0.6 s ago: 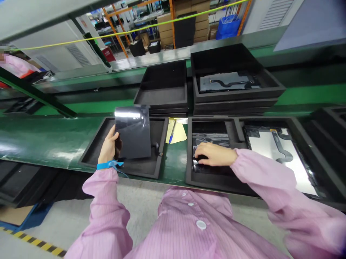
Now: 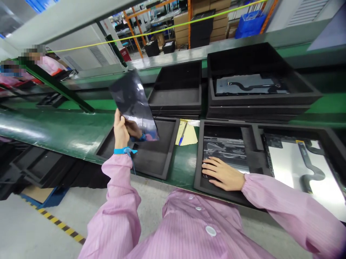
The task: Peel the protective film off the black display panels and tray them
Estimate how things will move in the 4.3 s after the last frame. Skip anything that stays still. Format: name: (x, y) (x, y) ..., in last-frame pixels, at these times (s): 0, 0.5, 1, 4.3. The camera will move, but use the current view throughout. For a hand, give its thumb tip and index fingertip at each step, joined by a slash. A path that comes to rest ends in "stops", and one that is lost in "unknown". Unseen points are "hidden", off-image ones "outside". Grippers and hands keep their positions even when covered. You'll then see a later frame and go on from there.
black display panel with clear film: (135, 106) (155, 145) stops
black display panel with clear film: (224, 149) (224, 149) (268, 162) (242, 141)
left hand: (124, 118)/(118, 108) (173, 160)/(175, 143) outside (189, 120)/(192, 109)
right hand: (209, 179)/(201, 173) (203, 176)/(208, 175) (326, 173)/(288, 175) (307, 83)/(313, 102)

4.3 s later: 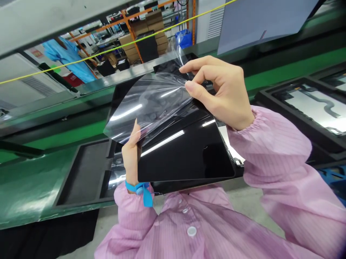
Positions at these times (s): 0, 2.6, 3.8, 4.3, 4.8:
black display panel with clear film: (181, 133) (82, 169) stops
black display panel with clear film: (230, 144) (197, 153) (204, 159) (200, 144) (187, 148)
left hand: (140, 129)/(140, 119) (186, 162)/(180, 141) (186, 175)/(178, 126) (185, 179)/(173, 131) (173, 174)/(160, 136)
right hand: (186, 86)/(195, 96) (218, 103)/(214, 109) unknown

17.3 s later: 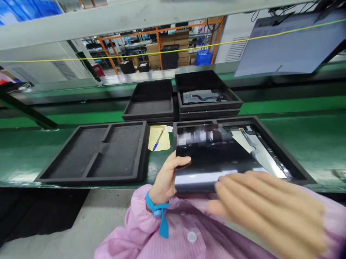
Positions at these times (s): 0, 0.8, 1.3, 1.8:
black display panel with clear film: (214, 158) (231, 180) (251, 171) (223, 174)
left hand: (191, 157)/(193, 149) (203, 173)/(201, 149) (210, 184)/(202, 148) (190, 176)/(181, 147)
right hand: (231, 178)/(234, 180) (255, 122)/(256, 129) unknown

